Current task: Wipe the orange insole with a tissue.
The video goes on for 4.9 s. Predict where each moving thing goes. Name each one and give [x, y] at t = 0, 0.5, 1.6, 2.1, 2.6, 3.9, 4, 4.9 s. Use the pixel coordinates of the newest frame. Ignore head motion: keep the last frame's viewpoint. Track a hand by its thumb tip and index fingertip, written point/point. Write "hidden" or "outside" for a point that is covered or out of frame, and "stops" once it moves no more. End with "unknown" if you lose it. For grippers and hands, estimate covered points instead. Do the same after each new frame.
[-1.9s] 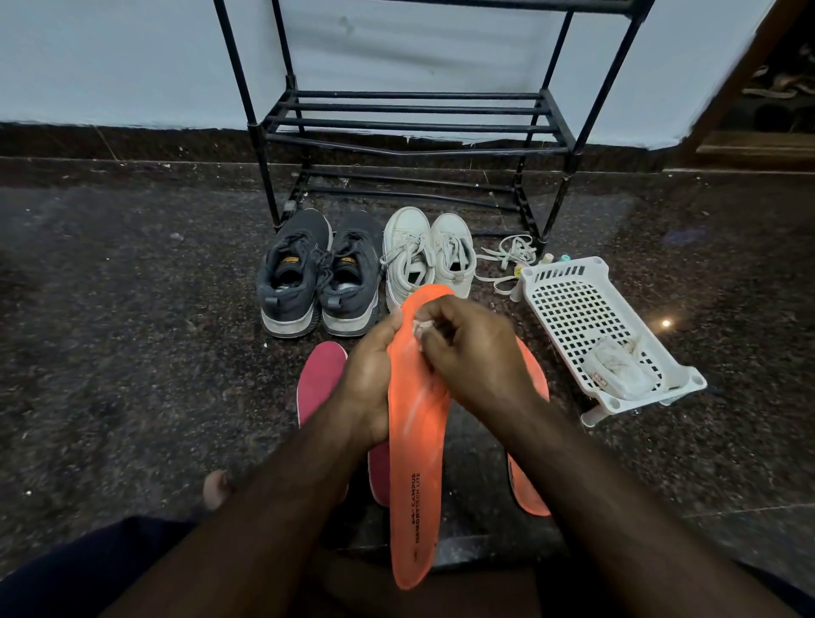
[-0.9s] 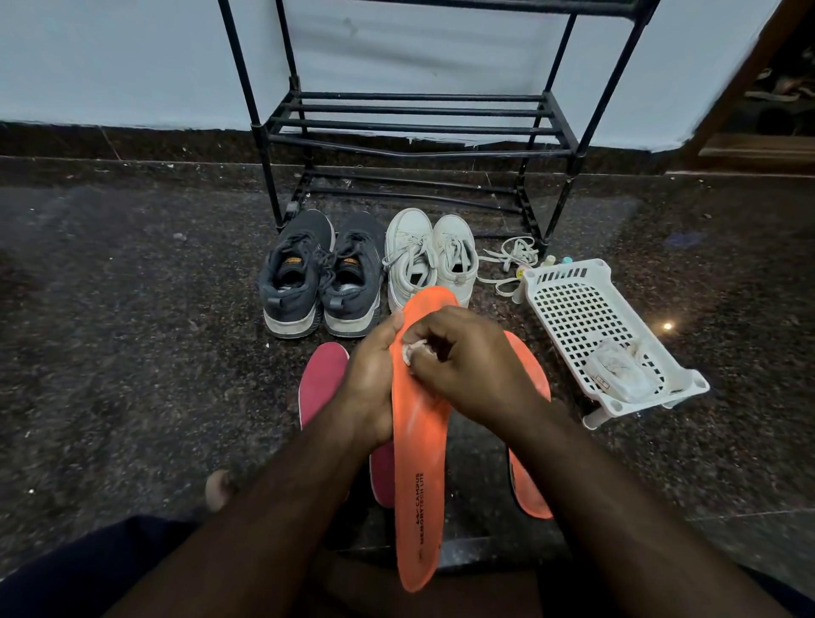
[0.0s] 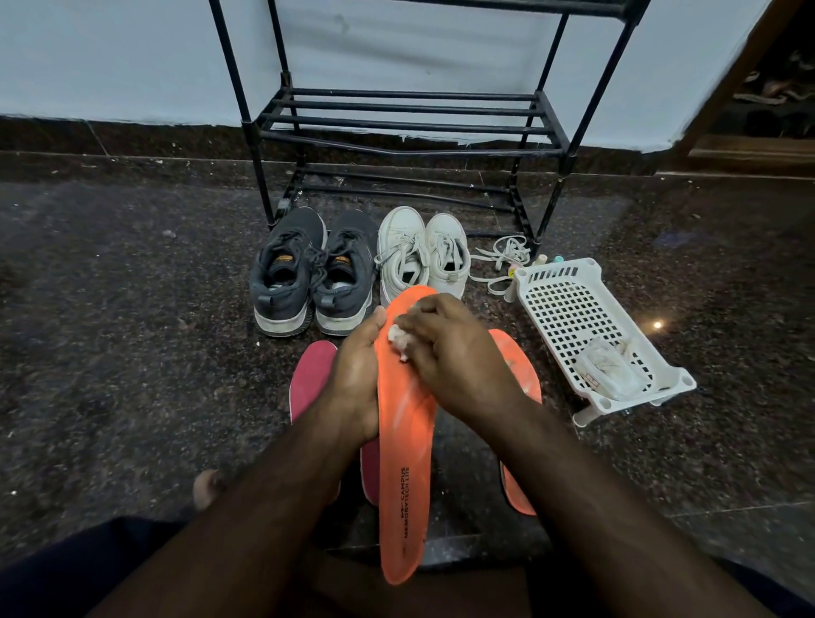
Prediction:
orange insole: [406, 427] [405, 427] [419, 408] [418, 409] [419, 396] [422, 397] [415, 398] [414, 393]
crumpled white tissue: [400, 339] [400, 352] [410, 324] [406, 335] [441, 300] [427, 312] [403, 340] [444, 291]
left hand: [395, 314]/[441, 324] [386, 310]/[437, 321] [391, 304]/[453, 320] [383, 305]/[442, 326] [383, 299]/[448, 313] [404, 305]/[457, 318] [401, 303]/[448, 320] [375, 299]/[439, 315]
right hand: [404, 337]/[397, 321] [410, 349]/[388, 344] [419, 325]/[402, 321] [408, 335]/[396, 328] [452, 298]/[436, 295] [420, 311]/[424, 307] [398, 336]/[398, 330] [466, 290]/[449, 271]

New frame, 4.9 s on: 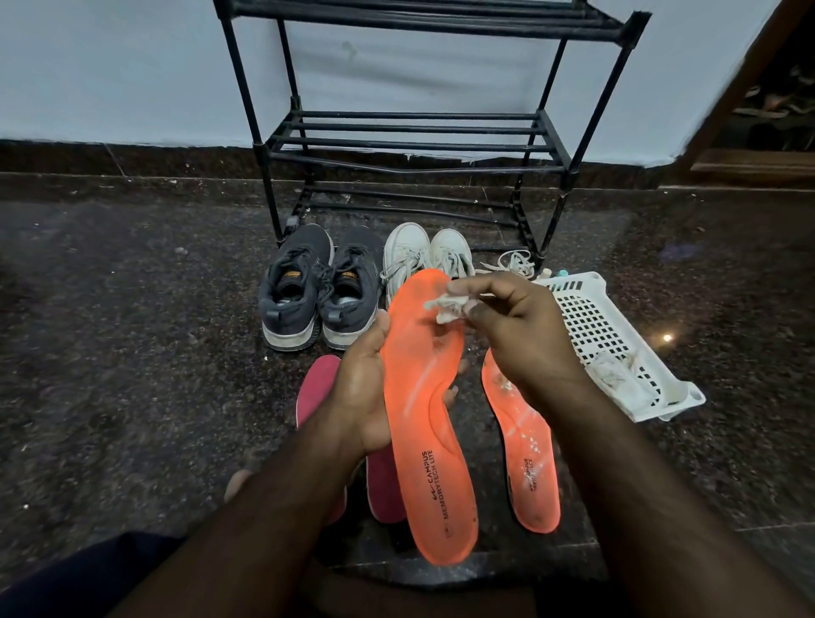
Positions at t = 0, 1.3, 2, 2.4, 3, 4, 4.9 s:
orange insole: [419, 408] [422, 419] [425, 424] [423, 420] [420, 420] [417, 415] [417, 422]
crumpled white tissue: [448, 307] [420, 335] [426, 341] [468, 304] [423, 338] [441, 320] [422, 331]
left hand: [381, 314]/[444, 329] [403, 323]/[456, 335] [406, 326]/[461, 340] [400, 319]/[458, 344] [399, 327]/[454, 343] [393, 317]/[455, 337] [403, 328]/[455, 347]
right hand: [470, 306]/[453, 287] [425, 342]/[417, 337] [434, 342]/[426, 333] [468, 302]/[473, 289] [419, 337]/[420, 328] [441, 317]/[449, 304] [436, 334]/[432, 332]

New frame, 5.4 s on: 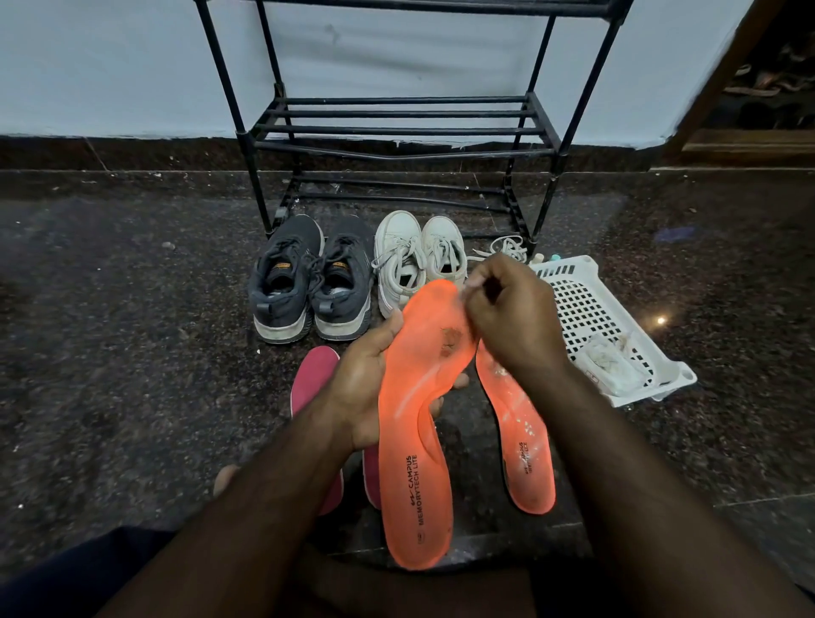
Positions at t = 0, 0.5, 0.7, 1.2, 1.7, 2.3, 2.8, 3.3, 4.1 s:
orange insole: [407, 414] [411, 399] [422, 378] [413, 368] [413, 372] [413, 366] [406, 369] [407, 380] [407, 372]
crumpled white tissue: [466, 294] [460, 288] [479, 269] [430, 318] [441, 307] [421, 322] [403, 342] [389, 365] [395, 362]
left hand: [407, 311]/[457, 335] [387, 303]/[445, 330] [445, 287]/[454, 307] [393, 306]/[442, 321] [396, 301]/[451, 325] [382, 309]/[433, 319] [378, 312]/[430, 329] [376, 309]/[427, 342] [374, 309]/[430, 329]
right hand: [473, 291]/[472, 288] [461, 283]/[472, 278] [480, 264]/[492, 260] [435, 319]/[433, 315] [453, 303]/[452, 300] [428, 320]/[432, 319] [404, 344]/[409, 338] [394, 366]/[392, 360] [397, 357]/[387, 351]

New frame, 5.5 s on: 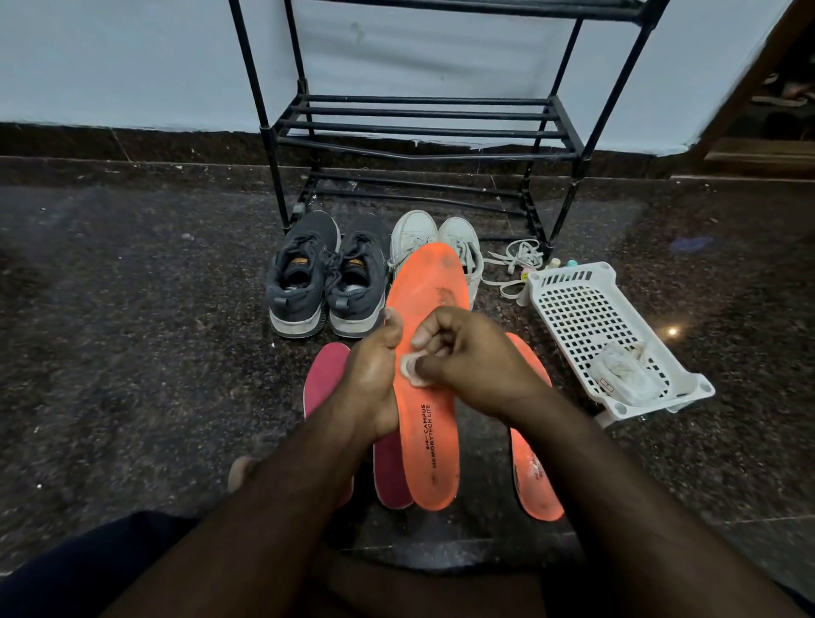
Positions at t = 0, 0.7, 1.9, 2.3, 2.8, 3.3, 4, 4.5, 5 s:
orange insole: [424, 375] [421, 376] [428, 375] [429, 386] [435, 397] [436, 403] [433, 410] [428, 413] [425, 413]
crumpled white tissue: [414, 370] [405, 375] [467, 305] [460, 314] [464, 306] [457, 308] [427, 321] [460, 312] [456, 322]
left hand: [399, 309]/[454, 337] [389, 306]/[443, 344] [402, 293]/[418, 304] [414, 312]/[453, 322] [417, 315]/[438, 318] [410, 307]/[462, 324] [415, 312]/[464, 326] [417, 315]/[469, 328] [426, 302]/[467, 320]
right hand: [414, 363]/[417, 350] [408, 378]/[405, 367] [467, 298]/[466, 292] [468, 311]/[458, 303] [468, 295]/[467, 291] [471, 324]/[457, 302] [444, 330]/[431, 323] [478, 309]/[463, 303] [473, 318]/[457, 309]

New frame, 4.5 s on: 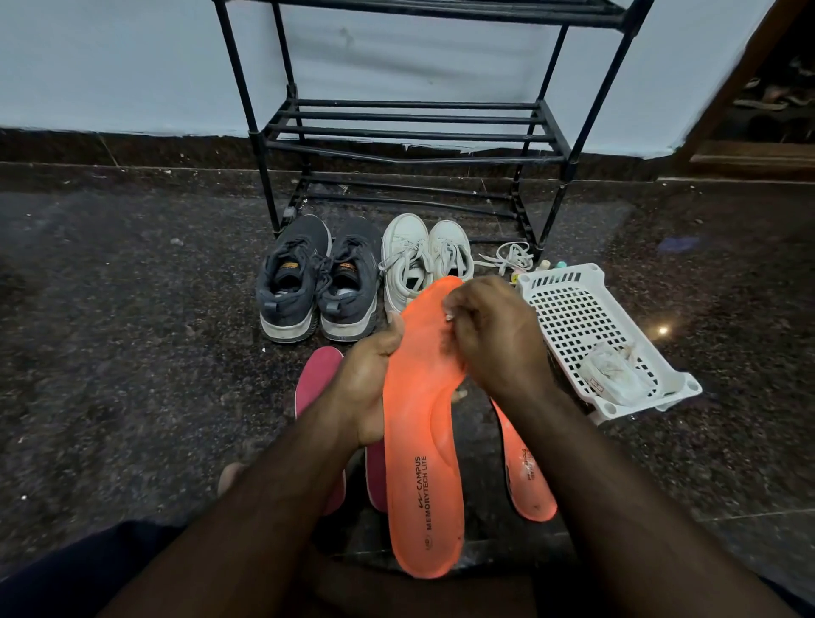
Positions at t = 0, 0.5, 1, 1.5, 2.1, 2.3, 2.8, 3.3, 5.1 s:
orange insole: [419, 417] [416, 416] [415, 405] [417, 382] [413, 375] [412, 376] [408, 375] [405, 377] hidden
crumpled white tissue: [450, 315] [446, 325] [447, 317] [441, 317] [415, 343] [398, 378] [405, 365] [415, 344] [437, 316]
left hand: [406, 318]/[459, 331] [416, 305]/[457, 322] [399, 309]/[450, 328] [410, 319]/[441, 326] [392, 314]/[432, 326] [389, 313]/[433, 338] [389, 312]/[434, 335] [389, 315]/[430, 328] unknown
right hand: [467, 312]/[452, 306] [462, 321]/[446, 312] [464, 320]/[450, 313] [453, 320]/[438, 313] [427, 345]/[411, 333] [405, 378]/[392, 364] [410, 374]/[394, 345] [418, 345]/[408, 332] [447, 322]/[436, 314]

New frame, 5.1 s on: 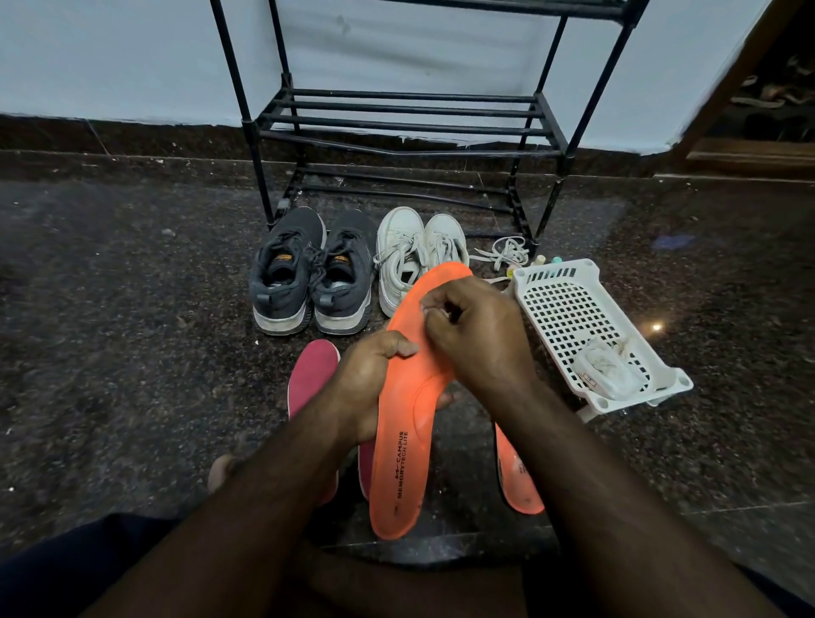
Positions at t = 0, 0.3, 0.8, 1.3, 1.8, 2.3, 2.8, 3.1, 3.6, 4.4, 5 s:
orange insole: hidden hidden hidden [412, 384] [406, 402] [406, 402] [399, 389] [388, 371] [400, 336] [390, 320] [397, 321]
crumpled white tissue: [430, 310] [423, 312] [444, 306] [477, 284] [448, 293] [475, 284] [433, 304] [434, 331] [437, 305] [419, 341] [426, 329]
right hand: [440, 316]/[430, 307] [431, 318]/[422, 308] [442, 307]/[437, 293] [480, 277]/[482, 257] [453, 294]/[447, 286] [476, 280]/[474, 266] [430, 297]/[430, 290] [431, 327]/[429, 319] [433, 301]/[441, 293] [423, 342]/[412, 337] [427, 331]/[426, 327]

